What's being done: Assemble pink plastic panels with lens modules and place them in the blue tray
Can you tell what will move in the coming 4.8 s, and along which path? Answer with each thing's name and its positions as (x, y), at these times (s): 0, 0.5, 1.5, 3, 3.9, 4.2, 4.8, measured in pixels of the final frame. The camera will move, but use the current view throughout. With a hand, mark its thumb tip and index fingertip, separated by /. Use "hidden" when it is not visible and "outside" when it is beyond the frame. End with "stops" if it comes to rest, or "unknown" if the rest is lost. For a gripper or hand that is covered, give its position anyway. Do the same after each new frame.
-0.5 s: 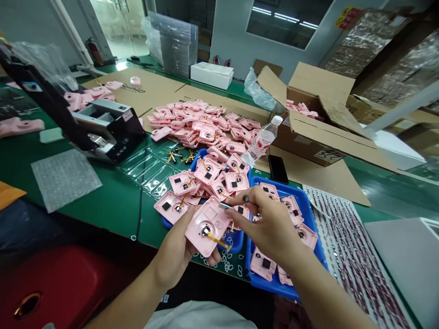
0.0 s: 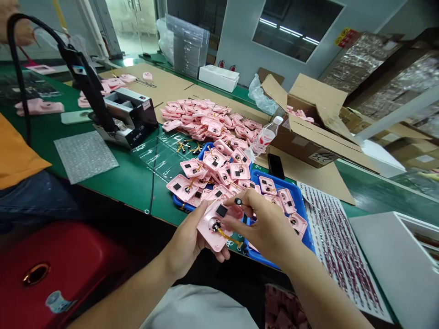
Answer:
pink plastic panel with lens module: (217, 224) (227, 245) (237, 257) (247, 266) (254, 253) (260, 260) (253, 253)
black square pad: (222, 210) (230, 229) (244, 244) hidden (258, 244) (263, 249) (265, 251)
small black ring sticker: (238, 201) (251, 224) (272, 244) hidden (282, 265) (278, 266) (291, 278)
left hand: (211, 198)/(231, 225) (226, 233)/(234, 213) (236, 246)/(248, 229) (260, 258)/(255, 263) (263, 244)/(258, 237) (268, 255)/(263, 244) (263, 264)/(256, 251)
right hand: (226, 218)/(243, 217) (237, 232)/(249, 241) (250, 246)/(275, 268) (262, 256)/(276, 264) (288, 270)/(280, 274) (282, 271)/(276, 275) (293, 277)/(294, 289)

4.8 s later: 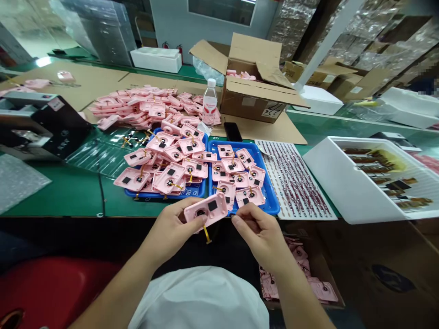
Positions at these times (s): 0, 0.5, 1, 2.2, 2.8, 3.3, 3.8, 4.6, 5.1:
pink plastic panel with lens module: (206, 212) (212, 223) (213, 226) (258, 194) (234, 165) stops
black square pad: (212, 206) (214, 216) (217, 227) (266, 199) hidden hidden hidden hidden hidden
small black ring sticker: hidden hidden hidden hidden hidden (232, 192) (192, 205) hidden hidden
left hand: (209, 216)/(207, 209) (214, 210)/(216, 230) (210, 213)/(207, 231) (270, 192)/(259, 199) (231, 158)/(226, 159) (234, 185)/(233, 191) (187, 204)/(193, 206) (148, 134)/(151, 139) (158, 127)/(158, 126)
right hand: (232, 215)/(237, 224) (217, 232)/(216, 238) (210, 239)/(209, 221) (275, 193)/(263, 187) (280, 176)/(278, 180) (234, 196)/(232, 197) (197, 203)/(199, 208) (210, 196)/(212, 205) unknown

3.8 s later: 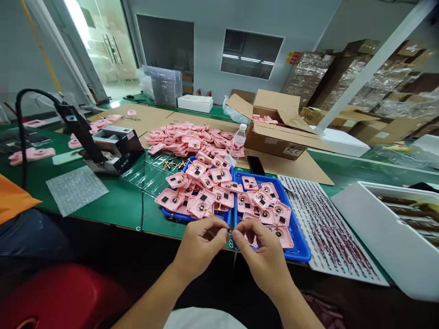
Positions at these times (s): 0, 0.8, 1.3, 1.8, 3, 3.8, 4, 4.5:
pink plastic panel with lens module: hidden hidden (204, 157) (203, 159) (286, 259) (351, 233) (327, 229) (285, 240)
small black ring sticker: (230, 232) hidden hidden (242, 210) hidden hidden hidden hidden
left hand: (227, 230)/(230, 233) (196, 163)/(195, 166) (198, 156)/(197, 155) (202, 152)/(194, 148) (302, 268)/(310, 250) (350, 245)/(384, 225) (336, 239)/(330, 221) (295, 241)/(290, 238)
right hand: (236, 230)/(236, 236) (248, 226)/(246, 236) unknown

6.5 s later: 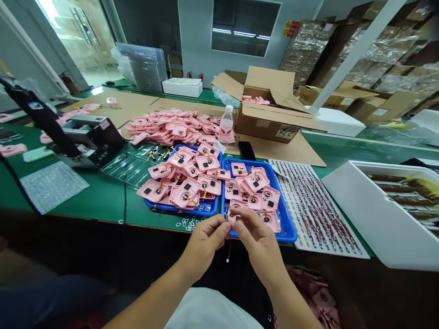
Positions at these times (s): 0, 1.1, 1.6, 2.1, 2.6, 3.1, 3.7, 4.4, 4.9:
pink plastic panel with lens module: (185, 193) (185, 193) (181, 199) (193, 233) (198, 229) (199, 224) (206, 233) (225, 223) (237, 210)
small black ring sticker: (228, 220) (195, 240) (218, 233) (223, 226) (221, 223) (209, 235) hidden hidden hidden
left hand: (232, 221)/(233, 233) (177, 203)/(174, 201) (187, 208)/(181, 180) (203, 260)/(194, 206) (196, 224)/(193, 203) (201, 211)/(204, 213) (209, 217)/(218, 221) (223, 221)/(226, 225) (235, 204)/(229, 212)
right hand: (235, 224)/(231, 216) (195, 237)/(198, 246) (221, 228)/(221, 236) (228, 223)/(225, 230) (223, 223)/(225, 230) (214, 235)/(215, 241) (206, 239)/(210, 242) (232, 219)/(234, 216) (268, 214)/(266, 211)

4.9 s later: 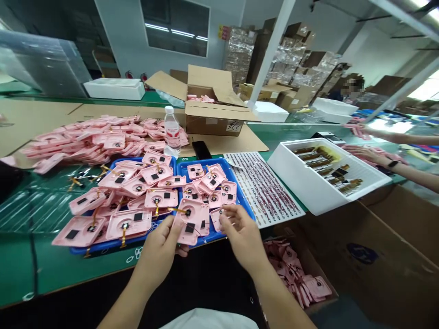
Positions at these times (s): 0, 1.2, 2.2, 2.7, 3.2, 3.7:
pink plastic panel with lens module: (192, 220) (181, 206) stops
pink plastic panel with lens module: (129, 224) (129, 224) (129, 224) (133, 226) (127, 262) (136, 275)
small black ring sticker: hidden hidden (166, 267) (161, 255) (179, 282) (171, 294)
left hand: (188, 215)/(187, 224) (194, 246)/(198, 239) (125, 243)/(122, 257) (110, 226)/(111, 231) (88, 252)/(90, 253) (103, 267)/(102, 271)
right hand: (223, 213)/(223, 210) (207, 242)/(206, 244) (165, 261)/(174, 268) (163, 250)/(170, 252) (181, 271)/(180, 277) (172, 285)/(178, 292)

